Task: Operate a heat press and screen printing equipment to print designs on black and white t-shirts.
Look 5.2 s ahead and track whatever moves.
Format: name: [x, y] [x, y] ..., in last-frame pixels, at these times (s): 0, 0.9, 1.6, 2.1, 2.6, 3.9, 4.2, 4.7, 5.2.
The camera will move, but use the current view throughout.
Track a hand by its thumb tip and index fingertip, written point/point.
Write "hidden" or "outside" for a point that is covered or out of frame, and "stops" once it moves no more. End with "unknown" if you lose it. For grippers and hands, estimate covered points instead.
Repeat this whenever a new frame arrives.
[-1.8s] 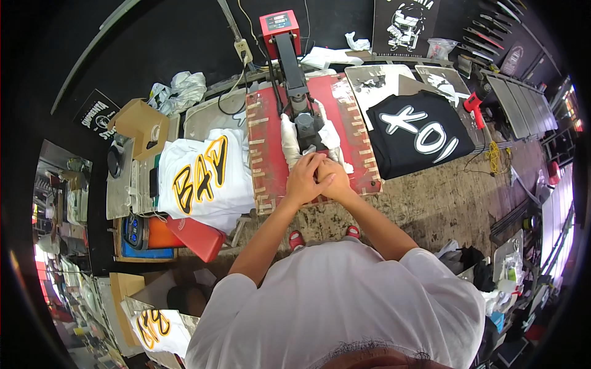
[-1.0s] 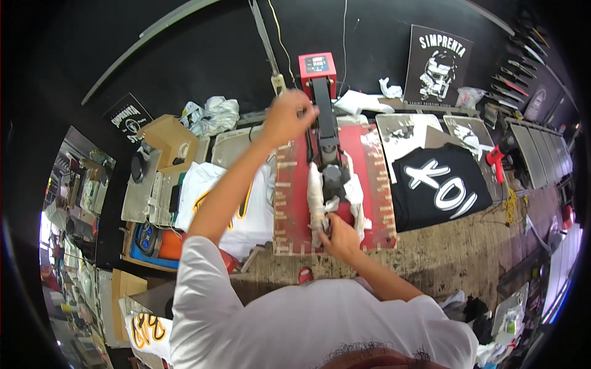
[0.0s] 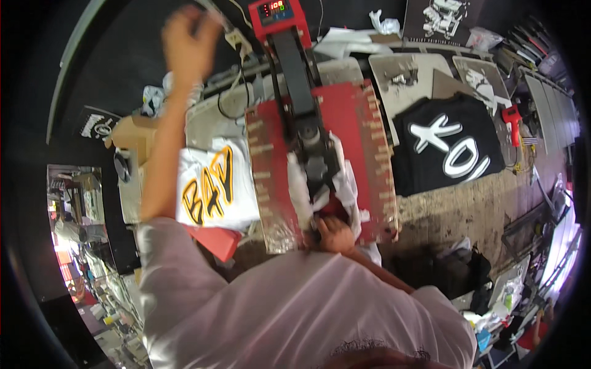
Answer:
large red heat press with cloth-wrapped handle: [319, 162] [319, 175] [278, 172] [327, 162] hidden [304, 139] stops
left hand: [218, 18]/[192, 8] [318, 142]/[299, 135] [170, 189]/[159, 191] [174, 186]/[162, 191] [267, 220]/[251, 208] [306, 230]/[278, 212] [312, 237]/[283, 214] [301, 241]/[265, 218] [298, 238]/[271, 217]
right hand: [310, 233]/[319, 219] [305, 242]/[327, 236] [366, 301]/[375, 292] [505, 335]/[512, 347] unknown

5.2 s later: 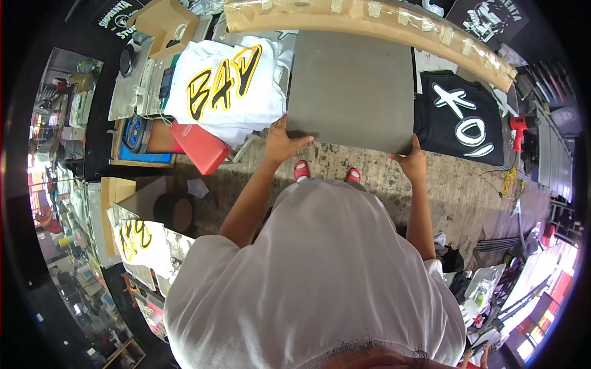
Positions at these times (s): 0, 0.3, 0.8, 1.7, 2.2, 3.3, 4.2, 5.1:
left hand: [310, 139]/[288, 110] [307, 143]/[286, 113] [304, 142]/[288, 116] [305, 142]/[284, 129] [304, 143]/[283, 128] [300, 149]/[289, 135] [346, 192]/[371, 182] [402, 217]/[409, 203]
right hand: [389, 153]/[416, 131] [389, 153]/[415, 131] [391, 154]/[413, 131] [393, 157]/[413, 134] [392, 157]/[413, 133] [389, 156]/[408, 136] [344, 225]/[348, 227] [378, 286]/[368, 282]

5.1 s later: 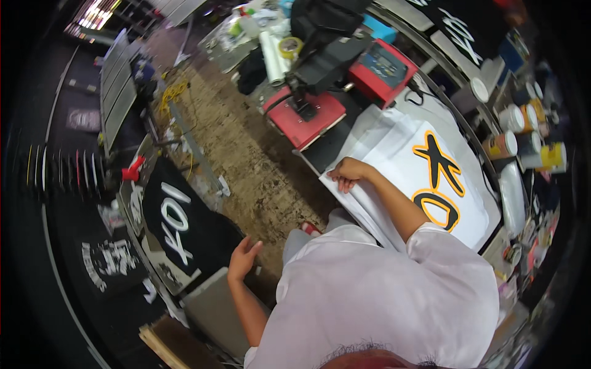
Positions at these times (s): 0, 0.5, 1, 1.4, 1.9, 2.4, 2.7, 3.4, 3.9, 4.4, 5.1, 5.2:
left hand: [260, 243]/[251, 237] [278, 103]/[287, 90] [247, 150]/[244, 142] [251, 201]/[248, 200] [272, 173]/[270, 178] [278, 188]/[275, 189] [266, 195]/[262, 198] [273, 185]/[270, 189] [271, 190]/[267, 194] [271, 188]/[267, 193] [270, 193]/[267, 193] [270, 194]/[267, 193]
right hand: [329, 173]/[337, 182] [339, 167]/[339, 171] [378, 158]/[378, 157] [376, 145]/[380, 144] [376, 143]/[379, 145] stops

